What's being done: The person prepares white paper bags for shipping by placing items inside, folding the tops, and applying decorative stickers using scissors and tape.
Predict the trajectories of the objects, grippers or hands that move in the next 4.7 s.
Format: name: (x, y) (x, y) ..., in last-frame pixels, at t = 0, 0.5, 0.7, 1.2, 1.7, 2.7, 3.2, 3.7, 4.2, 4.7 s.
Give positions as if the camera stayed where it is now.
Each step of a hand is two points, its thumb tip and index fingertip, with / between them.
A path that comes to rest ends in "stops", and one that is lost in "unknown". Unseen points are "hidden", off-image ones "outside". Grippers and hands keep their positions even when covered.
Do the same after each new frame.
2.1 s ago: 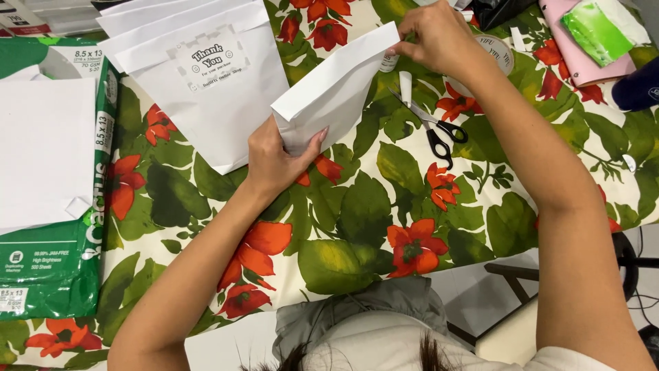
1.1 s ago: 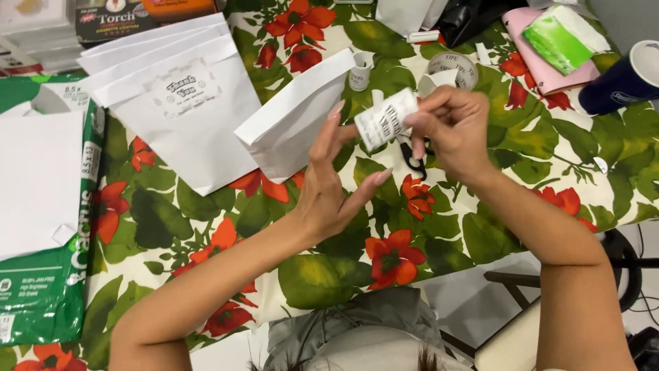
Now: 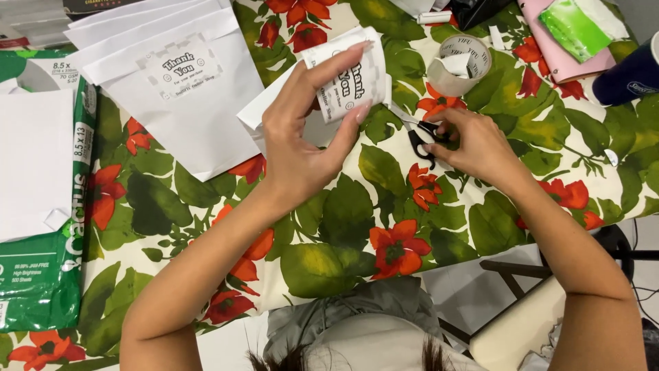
Thank You sticker: (348, 74) (348, 76) (346, 76) (340, 70) (332, 64) (313, 59) (312, 57) (303, 45) stops
black-handled scissors: (417, 128) (431, 129) (432, 128) (463, 115) (420, 129) (378, 124) stops
left hand: (364, 103)/(355, 57) (364, 103)/(359, 60) (363, 103)/(358, 60) (355, 100)/(349, 51) (353, 97)/(334, 36) (336, 89)/(312, 26) (335, 90)/(309, 27) (334, 90)/(303, 24) stops
right hand: (426, 146)/(426, 124) (442, 155)/(445, 126) (442, 156)/(445, 128) (473, 147)/(469, 133) (420, 155)/(395, 145) (375, 188)/(356, 126) (370, 187)/(356, 126) (369, 184)/(360, 129) (369, 185)/(365, 132) (363, 178)/(363, 131)

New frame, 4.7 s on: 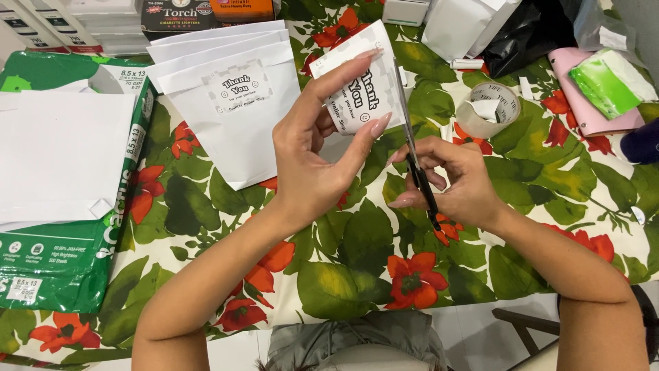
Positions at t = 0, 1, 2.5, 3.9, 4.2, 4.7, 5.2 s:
Thank You sticker: (361, 80) (365, 84) (389, 114) (379, 104) (375, 94) (373, 95) (390, 119)
black-handled scissors: (413, 153) (413, 153) (423, 164) (464, 107) (464, 115) (449, 161) (477, 154)
left hand: (381, 120)/(363, 66) (385, 119)/(368, 67) (394, 133)/(388, 96) (384, 125)/(378, 83) (382, 119)/(378, 79) (373, 115)/(381, 75) (389, 131)/(404, 101)
right hand: (392, 205)/(396, 160) (391, 187)/(398, 166) (393, 192)/(403, 163) (437, 126)/(443, 127) (461, 115)/(440, 127) (456, 152)/(432, 169) (452, 172)/(473, 149)

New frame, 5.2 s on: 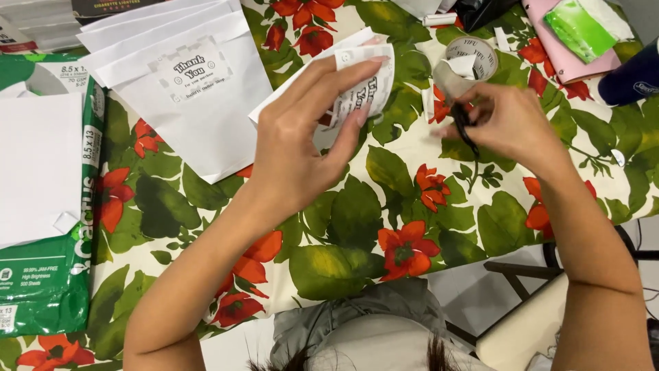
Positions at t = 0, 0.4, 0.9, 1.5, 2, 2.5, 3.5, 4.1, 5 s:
Thank You sticker: (361, 87) (359, 83) (353, 86) (350, 76) (381, 94) (388, 100) (383, 98) (382, 90) (382, 88)
black-handled scissors: (459, 115) (428, 107) (414, 113) (413, 122) stops
left hand: (363, 101)/(374, 64) (358, 101)/(371, 61) (351, 102)/(363, 58) (357, 103)/(301, 1) (342, 110)/(346, 106) (345, 119)/(348, 118) (340, 122)/(354, 114) (344, 120)/(349, 112) (340, 111)/(349, 108)
right hand: (435, 137)/(454, 110) (425, 129)/(434, 109) (418, 134)/(425, 122) (345, 69)/(358, 55) (362, 91)/(371, 69) (367, 97)/(373, 80) (372, 97)/(369, 81) (367, 87)/(373, 72) (366, 85)/(372, 70)

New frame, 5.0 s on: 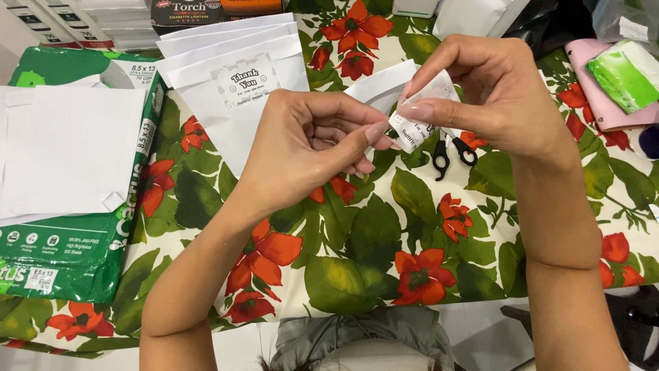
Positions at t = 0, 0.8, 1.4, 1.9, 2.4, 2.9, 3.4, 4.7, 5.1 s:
Thank You sticker: (422, 113) (419, 113) (419, 111) (418, 111) (417, 112) (418, 111) (401, 89) (384, 123) (383, 125)
left hand: (383, 130)/(390, 128) (380, 128)/(385, 128) (379, 128)/(386, 128) (380, 127)/(386, 127) (380, 128)/(386, 128) (379, 127)/(390, 124) (370, 108)/(381, 109) (373, 111)/(384, 111) (374, 114)/(382, 115)
right hand: (407, 109)/(413, 96) (400, 111)/(410, 99) (401, 109)/(410, 96) (400, 108)/(409, 95) (400, 110)/(409, 96) (402, 106)/(408, 93) (402, 83)/(414, 61) (394, 108)/(390, 104) (391, 112)/(390, 112)

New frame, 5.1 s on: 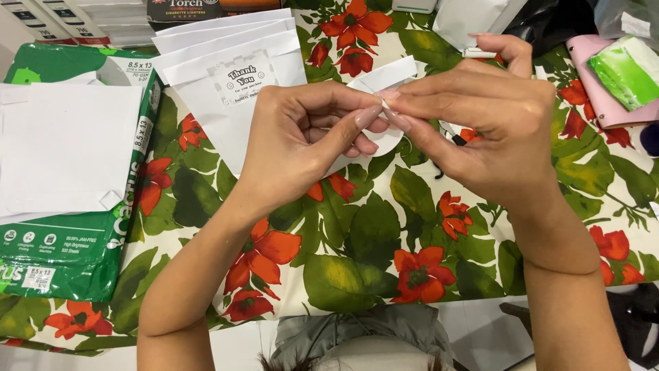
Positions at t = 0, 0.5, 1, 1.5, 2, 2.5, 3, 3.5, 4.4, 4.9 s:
Thank You sticker: (385, 124) (378, 127) (384, 124) (383, 121) (380, 120) (370, 120) (383, 127) (373, 119) (380, 130) (383, 128)
left hand: (376, 113)/(384, 114) (369, 113)/(380, 115) (374, 114)/(385, 111) (377, 118)/(385, 114) (368, 116)/(383, 114) (365, 114)/(378, 122) (373, 117)/(384, 116) (374, 126)/(387, 119) (369, 131)/(382, 132) (376, 134)/(386, 123)
right hand: (393, 111)/(391, 110) (385, 111)/(379, 105) (393, 111)/(389, 106) (392, 110)/(386, 102) (394, 117)/(382, 102) (385, 109)/(374, 99) (395, 113)/(388, 109) (394, 111)/(393, 109) (389, 117)/(389, 118) (392, 121)/(390, 118)

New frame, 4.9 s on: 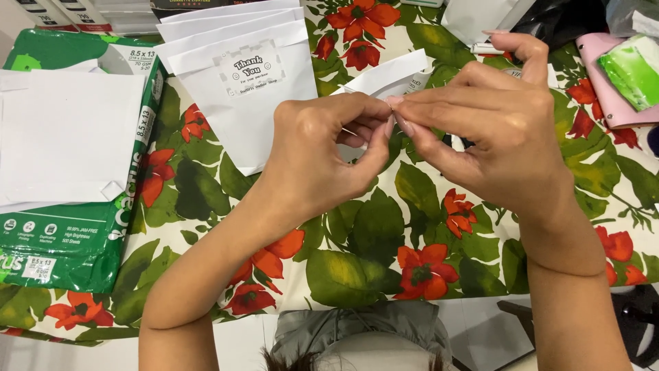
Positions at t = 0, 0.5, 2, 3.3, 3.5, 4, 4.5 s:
Thank You sticker: (391, 122) (391, 123) (387, 128) (383, 113) (381, 124) (392, 99) (395, 119)
left hand: (384, 127)/(395, 116) (382, 129)/(391, 125) (374, 127)/(381, 134) (400, 119)/(371, 125) (390, 104)/(374, 122) (376, 95)/(358, 120) (401, 124)/(382, 136)
right hand: (401, 114)/(399, 112) (398, 111)/(399, 115) (402, 108)/(401, 107) (398, 102)/(402, 111) (395, 90)/(396, 108) (427, 78)/(411, 100) (400, 106)/(423, 117)

